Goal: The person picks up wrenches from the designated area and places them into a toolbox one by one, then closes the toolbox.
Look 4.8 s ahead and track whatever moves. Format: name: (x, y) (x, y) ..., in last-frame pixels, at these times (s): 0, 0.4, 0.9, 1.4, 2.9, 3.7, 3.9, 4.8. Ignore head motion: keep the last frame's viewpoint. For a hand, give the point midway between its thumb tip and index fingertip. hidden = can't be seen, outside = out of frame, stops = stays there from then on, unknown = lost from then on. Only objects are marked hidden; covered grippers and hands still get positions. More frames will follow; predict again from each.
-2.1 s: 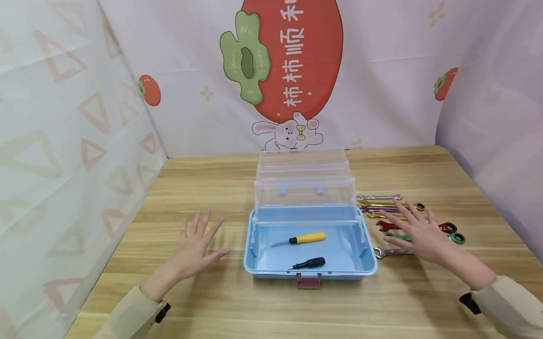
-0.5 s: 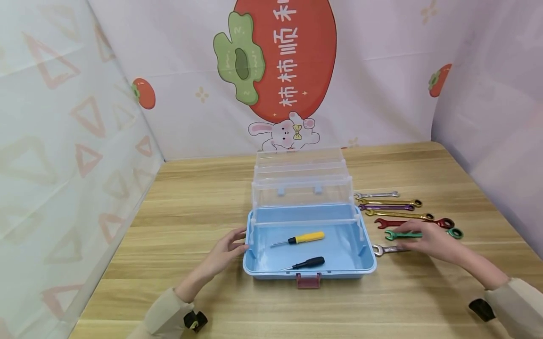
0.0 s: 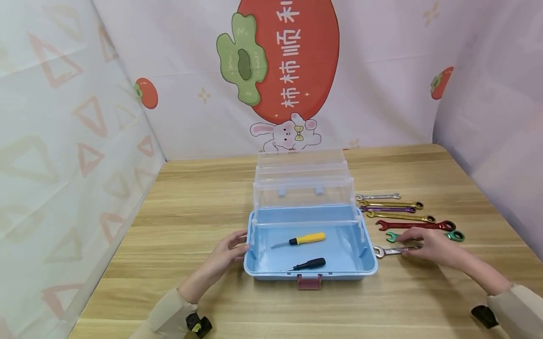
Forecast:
large silver open-end wrench: (403, 250) (403, 250) (404, 251) (403, 252) (405, 238) (391, 212) (385, 207) (351, 195)
right hand: (402, 249) (402, 253) (402, 253) (402, 255) (408, 241) (395, 215) (387, 210) (353, 197)

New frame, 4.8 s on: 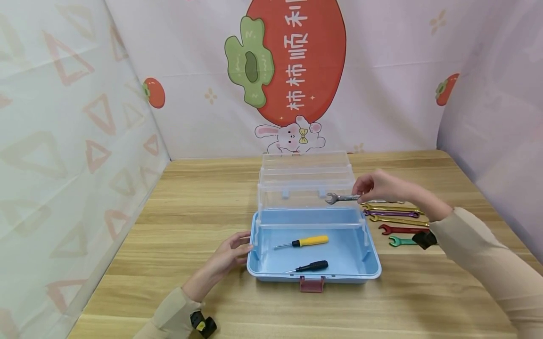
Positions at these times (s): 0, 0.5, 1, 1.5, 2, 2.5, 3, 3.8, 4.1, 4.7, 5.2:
large silver open-end wrench: (356, 198) (337, 196) (318, 197) (309, 201) stops
right hand: (357, 200) (338, 198) (319, 200) (306, 204) (304, 205) (307, 206) (308, 205) (308, 205) (307, 205) (311, 203) (321, 203)

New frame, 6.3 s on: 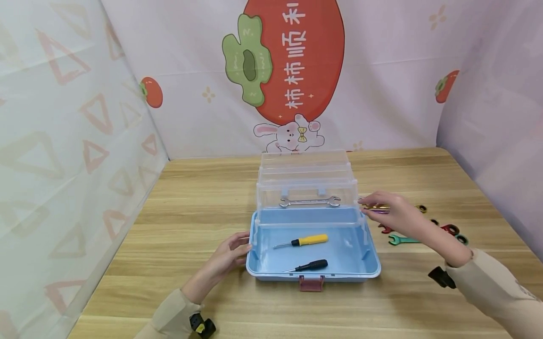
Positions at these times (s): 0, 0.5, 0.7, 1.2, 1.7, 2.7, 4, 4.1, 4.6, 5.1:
right hand: (365, 210) (384, 218) (390, 222) (401, 233) (405, 238) (410, 244) (409, 242) (409, 242) (411, 243) (415, 245)

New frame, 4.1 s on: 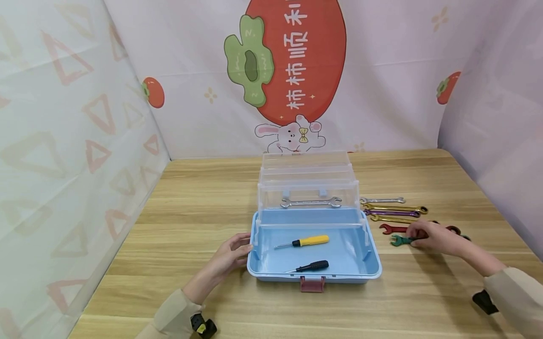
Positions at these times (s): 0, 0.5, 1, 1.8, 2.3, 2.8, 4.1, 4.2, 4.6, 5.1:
green ratchet wrench: (429, 240) (431, 241) (431, 243) (428, 237) (425, 228) (417, 221) (380, 195) (376, 194) (361, 190) (341, 190)
right hand: (410, 243) (412, 245) (416, 246) (415, 241) (412, 232) (402, 225) (364, 199) (360, 198) (345, 194) (324, 193)

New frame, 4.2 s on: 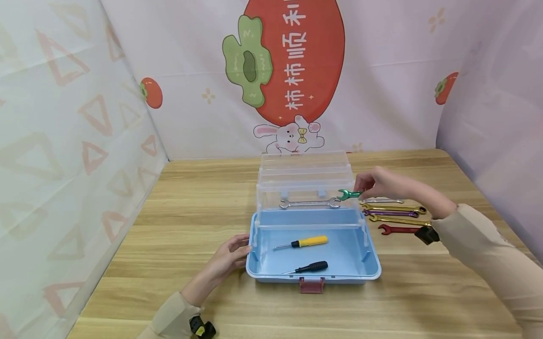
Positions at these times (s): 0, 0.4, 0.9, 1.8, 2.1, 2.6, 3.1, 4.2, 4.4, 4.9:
green ratchet wrench: (375, 194) (360, 190) (339, 191) (319, 198) (317, 202) (316, 207) stops
right hand: (359, 198) (344, 195) (323, 194) (301, 202) (299, 206) (298, 212) stops

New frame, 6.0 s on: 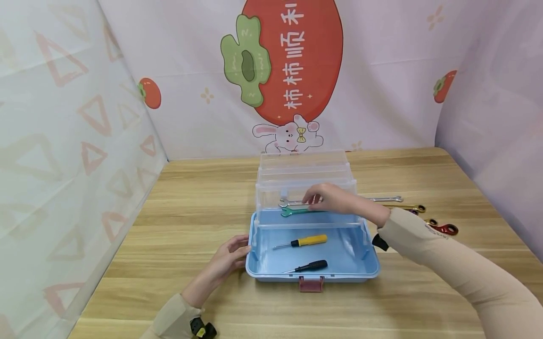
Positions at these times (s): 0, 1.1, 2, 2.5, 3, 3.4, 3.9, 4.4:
right hand: (306, 207) (350, 201) (377, 213) (392, 220) (399, 226) (400, 230) stops

